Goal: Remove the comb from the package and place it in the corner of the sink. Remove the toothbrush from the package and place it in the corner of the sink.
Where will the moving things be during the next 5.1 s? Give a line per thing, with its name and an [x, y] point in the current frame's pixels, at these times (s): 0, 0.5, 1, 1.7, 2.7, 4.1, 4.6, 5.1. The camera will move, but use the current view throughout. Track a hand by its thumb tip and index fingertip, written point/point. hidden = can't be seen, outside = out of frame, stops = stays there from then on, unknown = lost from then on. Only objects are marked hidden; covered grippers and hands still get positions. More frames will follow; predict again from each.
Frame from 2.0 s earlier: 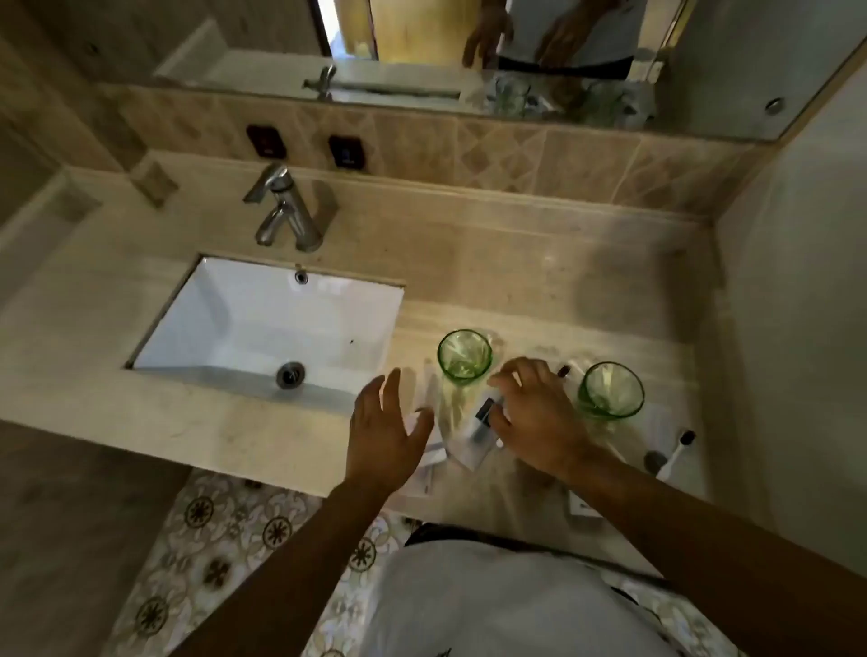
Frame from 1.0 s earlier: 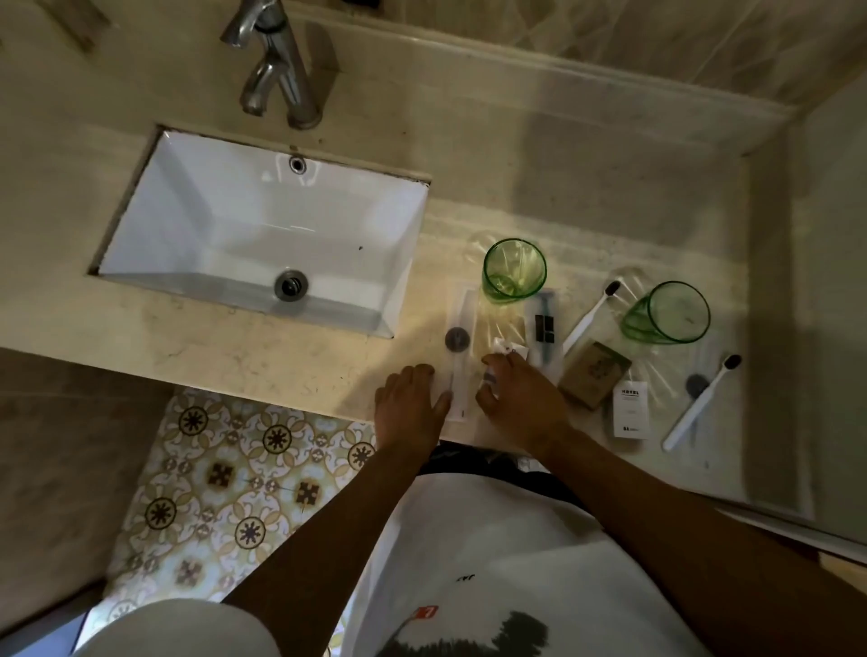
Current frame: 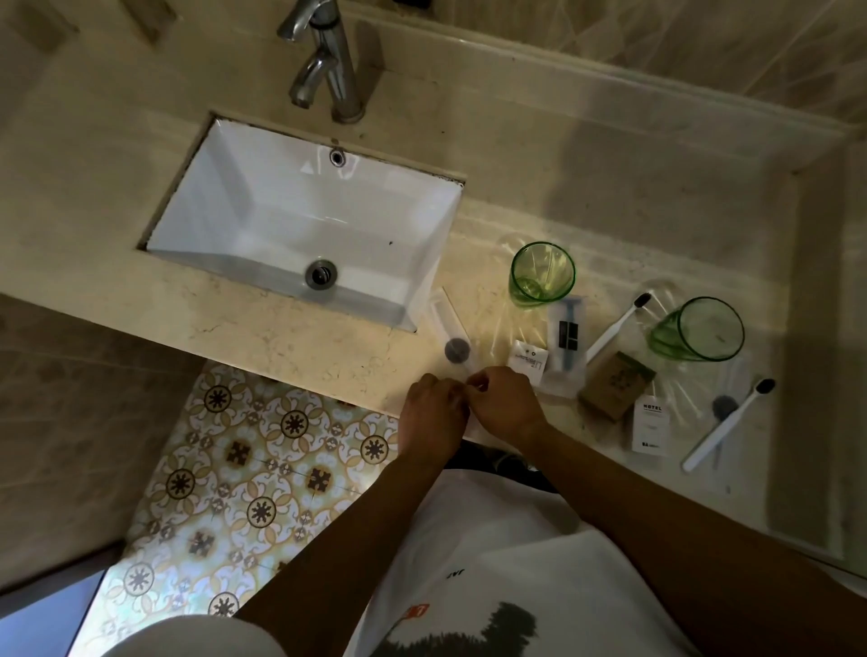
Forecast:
long translucent packet with round grey label: [462, 360] [460, 364] [441, 363] [570, 219] [766, 216] [784, 224] stops
left hand: [455, 394]/[461, 396] [465, 383]/[452, 376] [440, 371]/[445, 373] [573, 242]/[571, 245] [753, 225]/[744, 237] [761, 226]/[771, 205] [771, 205]/[764, 205] [689, 288]/[684, 303]
right hand: [467, 383]/[466, 387] [468, 375]/[473, 384] [447, 379]/[455, 383] [586, 268]/[586, 282] [750, 253]/[742, 267] [747, 242]/[776, 232] [766, 277]/[769, 270] [746, 411]/[746, 407]

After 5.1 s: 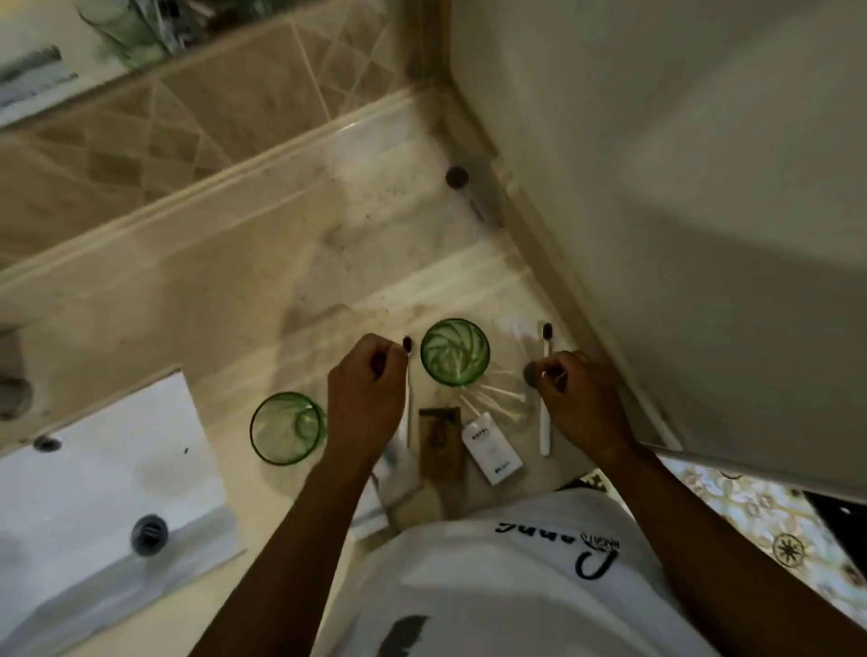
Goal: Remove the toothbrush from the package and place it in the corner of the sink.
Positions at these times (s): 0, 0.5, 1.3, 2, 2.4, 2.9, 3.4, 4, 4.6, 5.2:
long translucent packet with round grey label: [536, 381] [536, 381] [548, 386] [582, 408] [578, 373] [449, 275] [422, 234] [423, 222] [420, 213] [424, 201]
left hand: [399, 353]/[404, 369] [530, 415]/[535, 411] [540, 411]/[543, 398] [573, 400]/[578, 401] [574, 365]/[575, 355] [446, 256]/[448, 256] [419, 230]/[421, 229] [419, 201]/[407, 218] [411, 220]/[412, 185] [417, 214]/[418, 175]
right hand: [541, 379]/[539, 374] [574, 429]/[585, 401] [547, 414]/[568, 420] [590, 434]/[599, 417] [576, 414]/[597, 401] [490, 329]/[488, 350] [453, 260]/[456, 287] [451, 245]/[461, 260] [443, 263]/[441, 237] [438, 254]/[440, 227]

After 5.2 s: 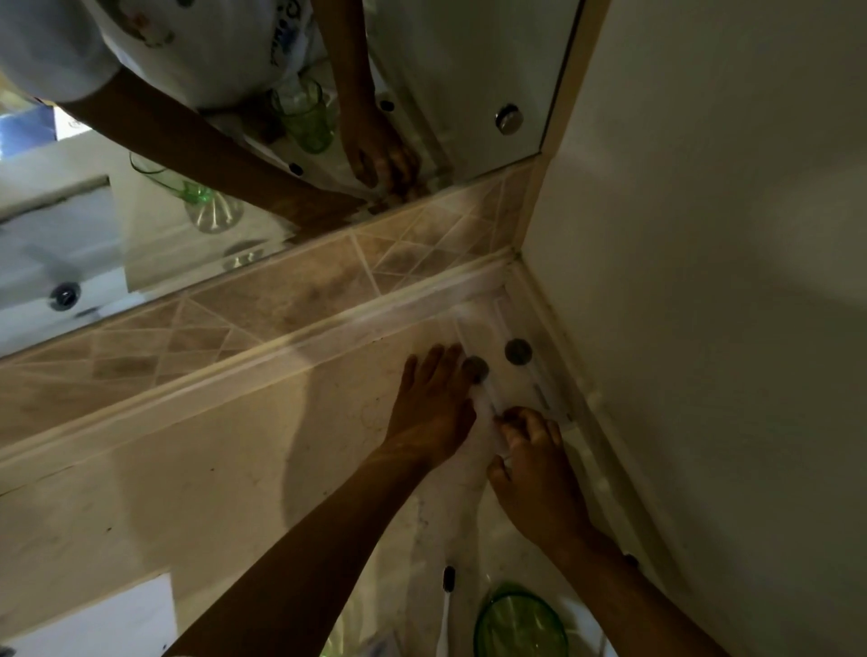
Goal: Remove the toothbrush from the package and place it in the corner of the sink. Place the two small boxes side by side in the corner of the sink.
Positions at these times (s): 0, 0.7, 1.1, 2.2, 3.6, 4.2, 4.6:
long translucent packet with round grey label: [480, 381] [480, 357] stops
small white box with grey stripe: outside outside outside outside outside [413, 439] [414, 360]
left hand: [471, 400]/[474, 352] [458, 450]/[456, 426] [438, 656]/[452, 639] outside outside [384, 433]/[391, 433] [398, 368]/[396, 364]
right hand: [495, 459]/[497, 416] [527, 500]/[518, 473] [590, 622]/[566, 588] outside outside [441, 439]/[438, 423] [435, 373]/[433, 361]

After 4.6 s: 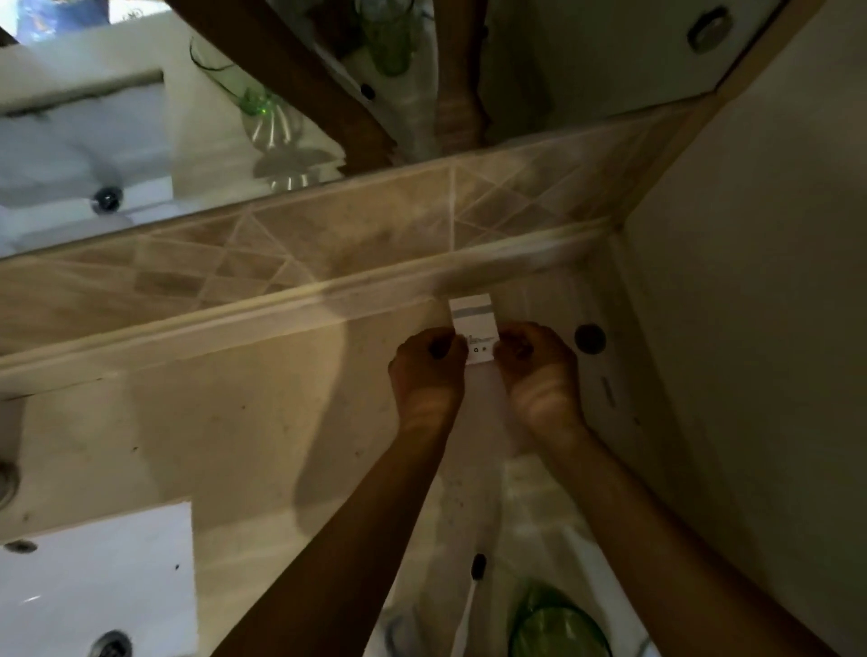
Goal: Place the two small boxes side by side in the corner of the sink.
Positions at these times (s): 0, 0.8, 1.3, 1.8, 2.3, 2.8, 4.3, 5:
small white box with grey stripe: outside outside outside outside outside outside [433, 371] [435, 339]
left hand: [457, 333]/[454, 329] [449, 338]/[449, 332] [433, 601]/[452, 631] outside outside outside [425, 406]/[411, 376] [438, 394]/[438, 352]
right hand: [495, 346]/[495, 333] [523, 359]/[531, 333] [655, 607]/[646, 588] outside outside outside [453, 396]/[453, 394] [464, 379]/[469, 337]

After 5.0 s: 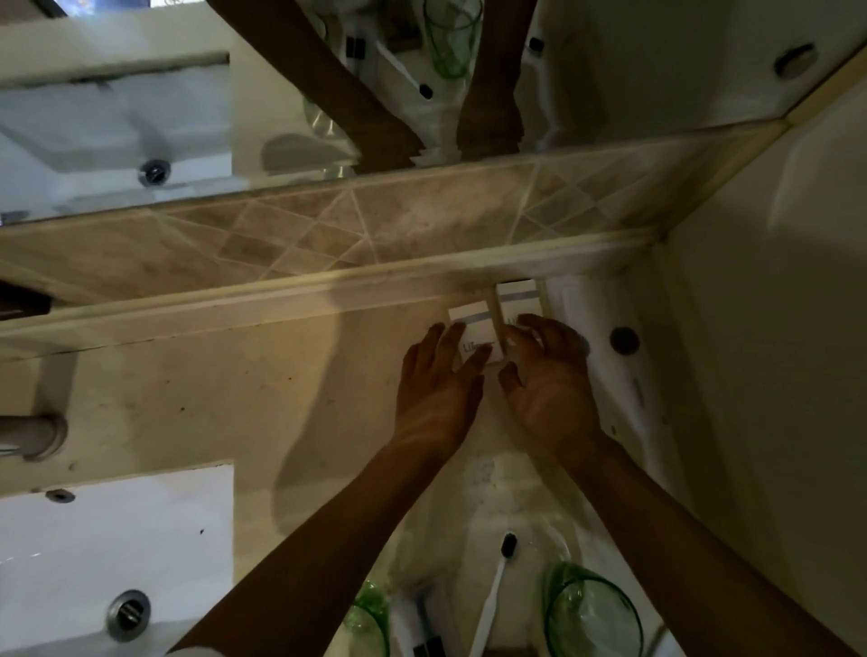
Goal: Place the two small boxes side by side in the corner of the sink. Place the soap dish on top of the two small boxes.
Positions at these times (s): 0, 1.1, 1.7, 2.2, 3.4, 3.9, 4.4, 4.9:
small white box with grey stripe: [520, 306] [524, 327] stops
small white box with grey stripe: [474, 331] [483, 314] [484, 332] stops
brown soap box with green edge: outside outside outside outside [493, 602] [496, 397] [502, 304] [500, 298]
left hand: [478, 380]/[481, 341] [486, 376]/[488, 338] outside outside [442, 648]/[429, 623] [469, 440]/[451, 422] [472, 313]/[476, 296] [468, 306]/[483, 293]
right hand: [505, 368]/[512, 329] [554, 377]/[545, 358] [651, 646]/[634, 641] outside [540, 646]/[551, 607] [533, 420]/[551, 398] [533, 319]/[540, 300] [532, 317]/[536, 293]

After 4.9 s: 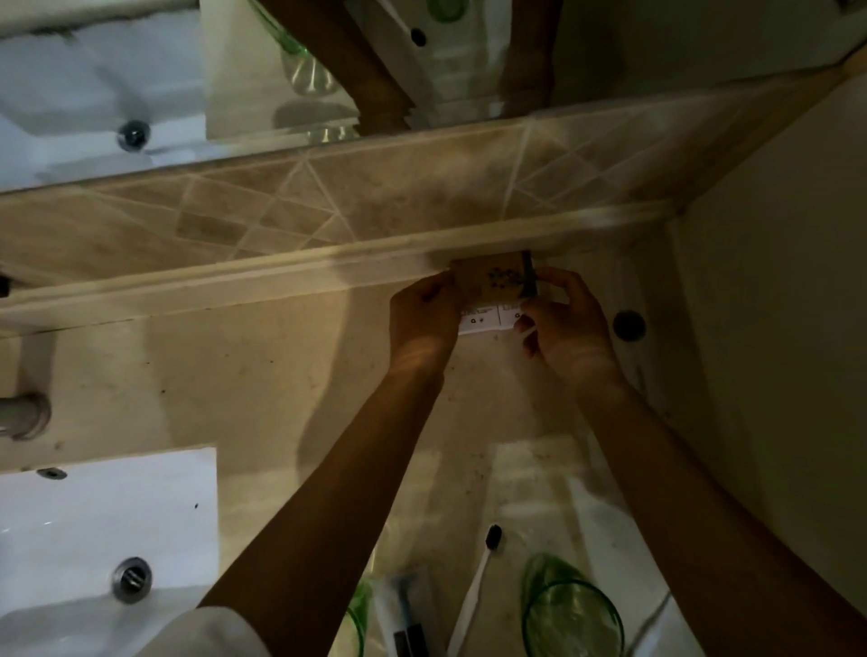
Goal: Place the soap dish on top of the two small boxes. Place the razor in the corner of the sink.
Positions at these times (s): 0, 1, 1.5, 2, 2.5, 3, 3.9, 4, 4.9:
razor in translucent packet: [409, 634] [409, 634] [409, 634] [409, 634] [409, 634] [412, 648] outside [391, 614] [410, 366]
left hand: [456, 288]/[472, 274] [377, 340]/[395, 331] [217, 579]/[238, 565] outside outside outside/[370, 652] outside/[389, 650] [374, 642]/[371, 625] [400, 375]/[388, 357]
right hand: [526, 301]/[532, 273] [561, 348]/[549, 338] [444, 568]/[424, 581] outside outside outside/[445, 637] outside [407, 651]/[395, 629] [424, 379]/[416, 373]

